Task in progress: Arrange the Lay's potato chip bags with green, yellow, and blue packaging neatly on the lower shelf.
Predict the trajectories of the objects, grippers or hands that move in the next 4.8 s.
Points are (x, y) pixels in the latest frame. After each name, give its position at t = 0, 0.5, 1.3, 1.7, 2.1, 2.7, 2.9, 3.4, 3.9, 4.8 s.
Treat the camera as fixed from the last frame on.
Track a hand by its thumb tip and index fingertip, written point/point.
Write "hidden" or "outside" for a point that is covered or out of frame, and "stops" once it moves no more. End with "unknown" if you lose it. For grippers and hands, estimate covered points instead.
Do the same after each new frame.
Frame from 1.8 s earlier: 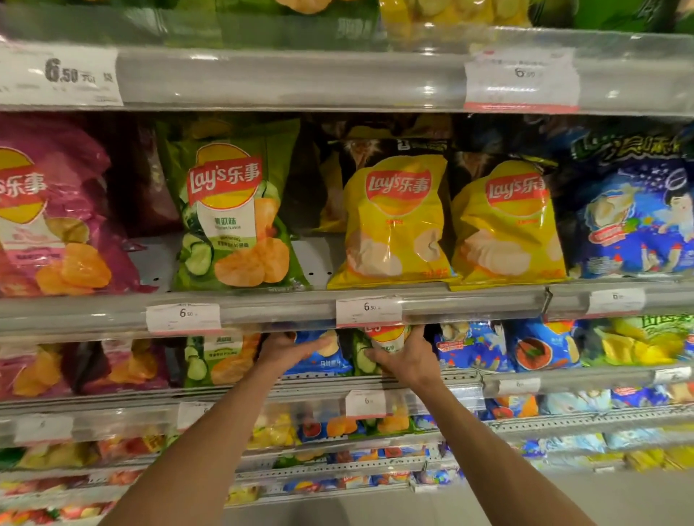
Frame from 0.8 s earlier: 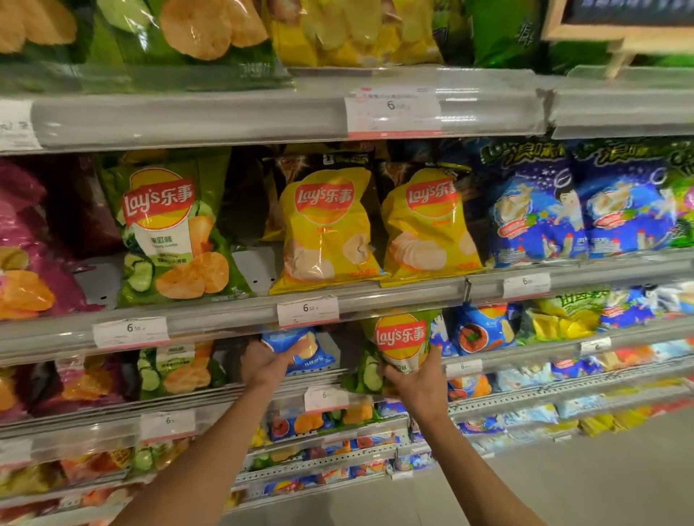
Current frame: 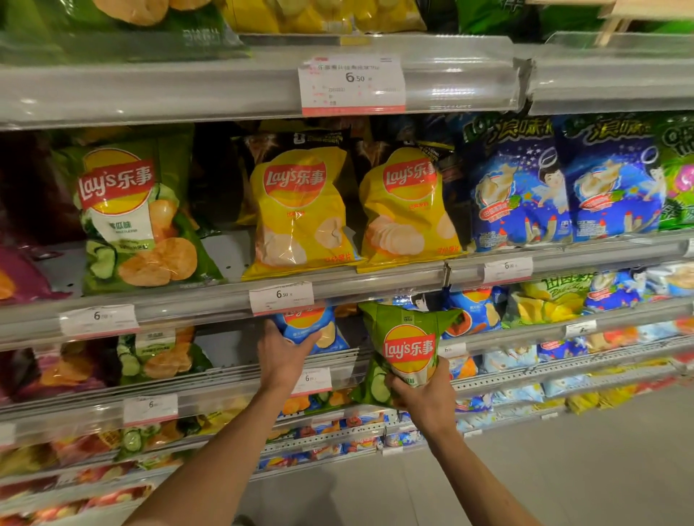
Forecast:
green cucumber Lay's bag: (403, 352) (399, 352) (240, 340) (234, 343) (239, 340) stops
blue Lay's bag with dark top: (310, 330) (324, 327) stops
dark blue Lonely God snack bag: (403, 319) (403, 319) (403, 319) (403, 319) (403, 319) (403, 319) (403, 319) (403, 317) (404, 318) (470, 310)
blue Lay's bag with dark top: (473, 310) (473, 310) (473, 310) (473, 310) (473, 310) (473, 310) (473, 310) (461, 310) (463, 310) (545, 322)
left hand: (320, 334)/(288, 327) (340, 343)/(304, 326) (193, 421)/(184, 389) (202, 404)/(191, 368) (207, 400)/(190, 369) (355, 382)/(339, 368) (398, 352)/(373, 342) (417, 316)/(381, 315) (412, 309)/(372, 317) (488, 303)/(456, 314)
right hand: (386, 378)/(422, 359) (379, 377)/(417, 354) (230, 338)/(273, 312) (222, 344)/(261, 322) (223, 359)/(266, 331) (407, 364)/(413, 354) (466, 341)/(478, 330) (454, 315)/(471, 301) (459, 311)/(478, 298) (537, 345)/(560, 331)

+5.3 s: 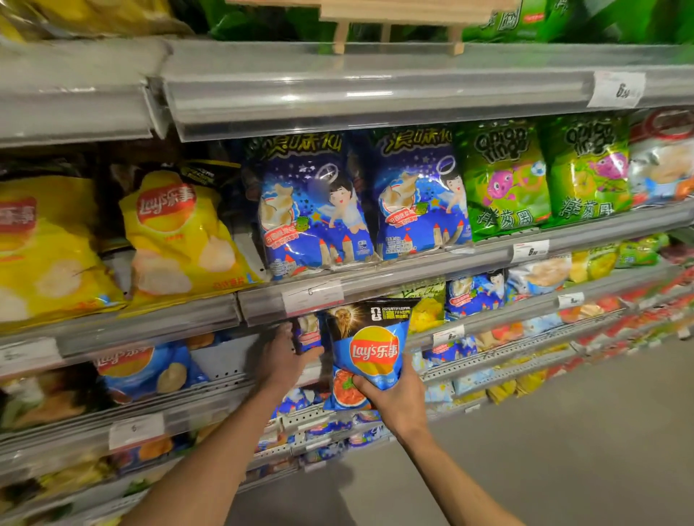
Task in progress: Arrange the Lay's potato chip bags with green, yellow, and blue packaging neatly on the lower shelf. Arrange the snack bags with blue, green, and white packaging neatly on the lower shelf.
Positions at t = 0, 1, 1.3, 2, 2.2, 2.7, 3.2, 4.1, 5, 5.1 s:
dark blue Lonely God snack bag: (307, 334) (330, 330) stops
blue Lay's bag with dark top: (369, 354) (240, 349) (240, 347) (237, 353) stops
green-yellow durian potato chips bag: (426, 307) (426, 307) (426, 307) (426, 307) (426, 307) (409, 309) (412, 309) (477, 293) stops
dark blue Lonely God snack bag: (476, 293) (476, 293) (476, 293) (476, 293) (476, 293) (475, 292) (469, 294) (578, 305) (522, 311) (497, 324)
left hand: (322, 349)/(302, 334) (201, 417)/(184, 378) (210, 413)/(187, 382) (367, 370)/(354, 363) (403, 347)/(378, 342) (407, 309)/(398, 300) (419, 310)/(398, 305) (484, 286)/(448, 294) (438, 317)/(426, 315) (421, 330)/(412, 328)
right hand: (352, 380)/(379, 363) (219, 357)/(254, 341) (215, 371)/(250, 338) (434, 342)/(438, 339) (483, 321)/(494, 316) (474, 296)/(488, 279) (471, 290)/(482, 276) (575, 333)/(586, 320) (522, 343)/(531, 324) (499, 350)/(504, 327)

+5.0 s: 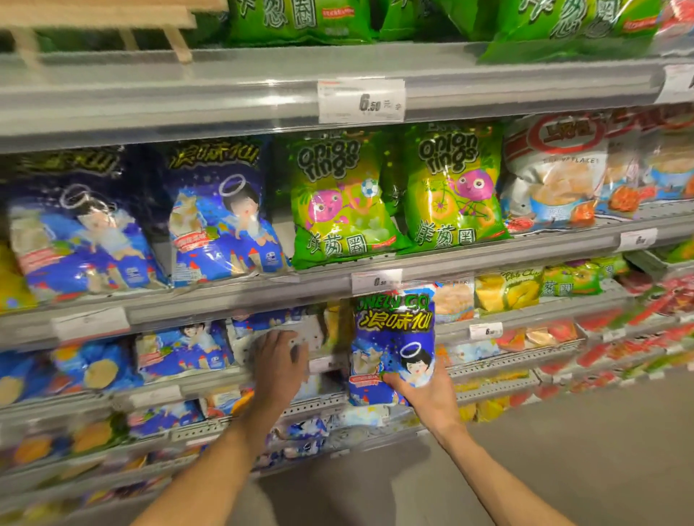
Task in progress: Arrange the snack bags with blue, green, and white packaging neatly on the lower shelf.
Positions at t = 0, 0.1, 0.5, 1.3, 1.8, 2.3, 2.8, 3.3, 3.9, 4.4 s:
dark blue Lonely God snack bag: (393, 345) (361, 358) (272, 336) stops
white shrimp flakes bag: (453, 299) (453, 299) (453, 299) (453, 299) (453, 299) (453, 299) (453, 299) (438, 304) (451, 297) (511, 289)
green-yellow durian potato chips bag: (507, 290) (507, 290) (507, 290) (507, 290) (507, 290) (507, 290) (507, 290) (507, 292) (528, 289) (614, 290)
left hand: (301, 344)/(295, 341) (271, 359)/(269, 355) (238, 395)/(227, 363) (243, 399)/(228, 362) (242, 384)/(229, 364) (334, 368)/(331, 362) (456, 310)/(423, 302) (449, 305)/(408, 298) (457, 291)/(421, 294) (511, 284)/(474, 290)
right hand: (383, 381)/(405, 359) (354, 388)/(373, 361) (263, 338)/(294, 316) (262, 331)/(295, 313) (262, 350)/(294, 323) (377, 349)/(385, 340) (514, 305)/(539, 296) (504, 286)/(528, 284) (532, 279)/(549, 268) (603, 302)/(611, 293)

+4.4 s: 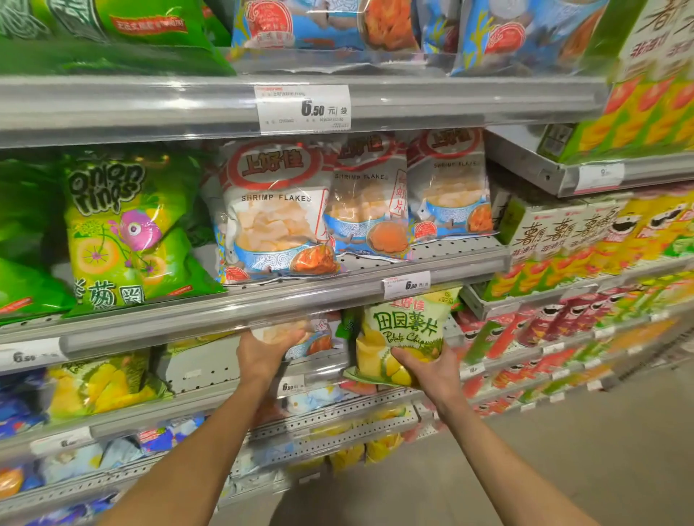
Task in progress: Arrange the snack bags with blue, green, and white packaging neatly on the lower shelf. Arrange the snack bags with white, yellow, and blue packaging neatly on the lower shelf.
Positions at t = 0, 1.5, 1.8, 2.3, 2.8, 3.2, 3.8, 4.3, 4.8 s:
green-yellow durian potato chips bag: (403, 338) (200, 367) (205, 360) (208, 359) (209, 345) stops
orange tomato potato chips bag: (258, 412) (258, 412) (258, 412) (258, 412) (258, 412) (258, 412) (250, 396) (251, 399) (297, 389)
light blue corn sticks bag: (309, 399) (309, 399) (309, 399) (309, 399) (309, 399) (309, 399) (304, 393) (313, 389) (367, 394)
left hand: (302, 331)/(272, 336) (162, 450)/(144, 406) (161, 440)/(142, 393) (163, 442)/(146, 396) (196, 487)/(186, 456) (243, 460)/(228, 438) (256, 401)/(225, 396) (257, 405)/(236, 413) (294, 387)/(276, 388)
right hand: (391, 352)/(411, 339) (199, 363)/(237, 340) (201, 352)/(249, 339) (208, 375)/(242, 345) (271, 450)/(279, 435) (312, 427)/(329, 405) (298, 398)/(326, 398) (304, 392)/(330, 380) (357, 410)/(374, 397)

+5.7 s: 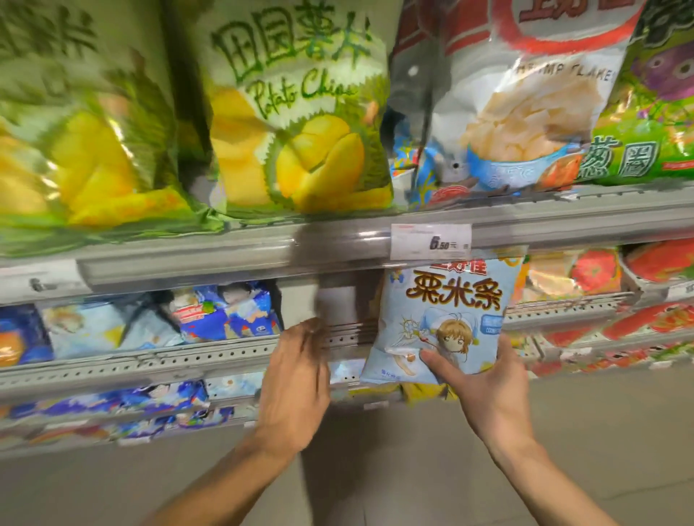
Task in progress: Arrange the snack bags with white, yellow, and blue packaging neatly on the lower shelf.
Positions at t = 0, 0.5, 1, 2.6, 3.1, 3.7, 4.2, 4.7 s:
light blue corn sticks bag: (442, 320) (324, 300) (327, 302) (351, 293) stops
light blue corn sticks bag: (106, 326) (106, 326) (106, 326) (97, 321) (103, 320) (110, 320) (193, 314) (206, 311)
dark blue Lonely God snack bag: (222, 312) (222, 312) (222, 312) (214, 308) (199, 311) (231, 320) (321, 339) (292, 350)
left hand: (317, 360)/(327, 332) (207, 395)/(198, 344) (207, 388)/(201, 349) (93, 324)/(94, 298) unknown
right hand: (422, 359)/(449, 331) (320, 296)/(354, 290) (314, 312)/(343, 285) (195, 310)/(236, 291) (178, 305)/(242, 290) (215, 319)/(262, 296) (307, 376)/(328, 352) (279, 391)/(303, 357)

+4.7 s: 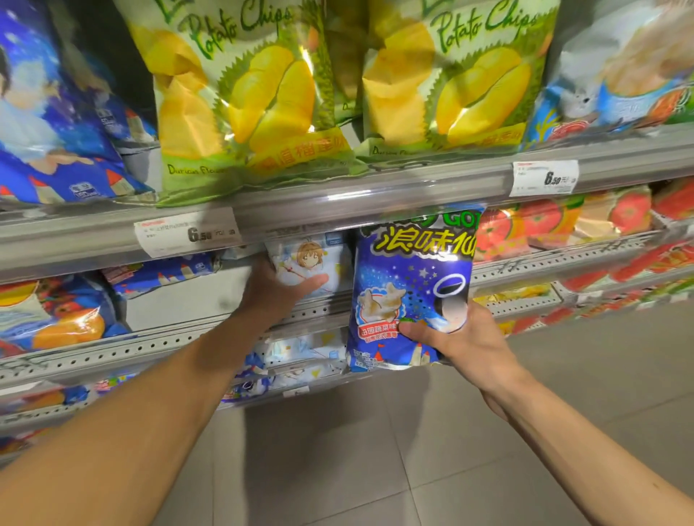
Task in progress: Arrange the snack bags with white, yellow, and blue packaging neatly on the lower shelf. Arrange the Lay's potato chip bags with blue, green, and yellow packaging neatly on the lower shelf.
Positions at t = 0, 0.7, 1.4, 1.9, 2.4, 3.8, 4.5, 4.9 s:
light blue corn sticks bag: (311, 266) (345, 265) stops
dark blue Lonely God snack bag: (412, 291) (152, 320) (148, 301) (166, 297) (158, 296) (158, 296) hidden hidden
dark blue Lonely God snack bag: outside outside outside outside outside outside (45, 318) (102, 307)
blue Lay's bag with white label: (52, 314) (52, 314) (52, 314) (52, 314) (52, 314) (11, 321) (110, 349) (152, 362)
left hand: (325, 277)/(292, 267) (24, 405)/(21, 361) (37, 412)/(21, 359) (48, 410)/(19, 357) (25, 404)/(12, 353) outside outside (59, 315)/(8, 332)
right hand: (402, 330)/(410, 301) (149, 336)/(185, 300) (154, 287)/(181, 287) (167, 293)/(202, 273) (182, 304)/(231, 274) outside/(47, 310) (68, 396)/(123, 351) (110, 415)/(160, 371)

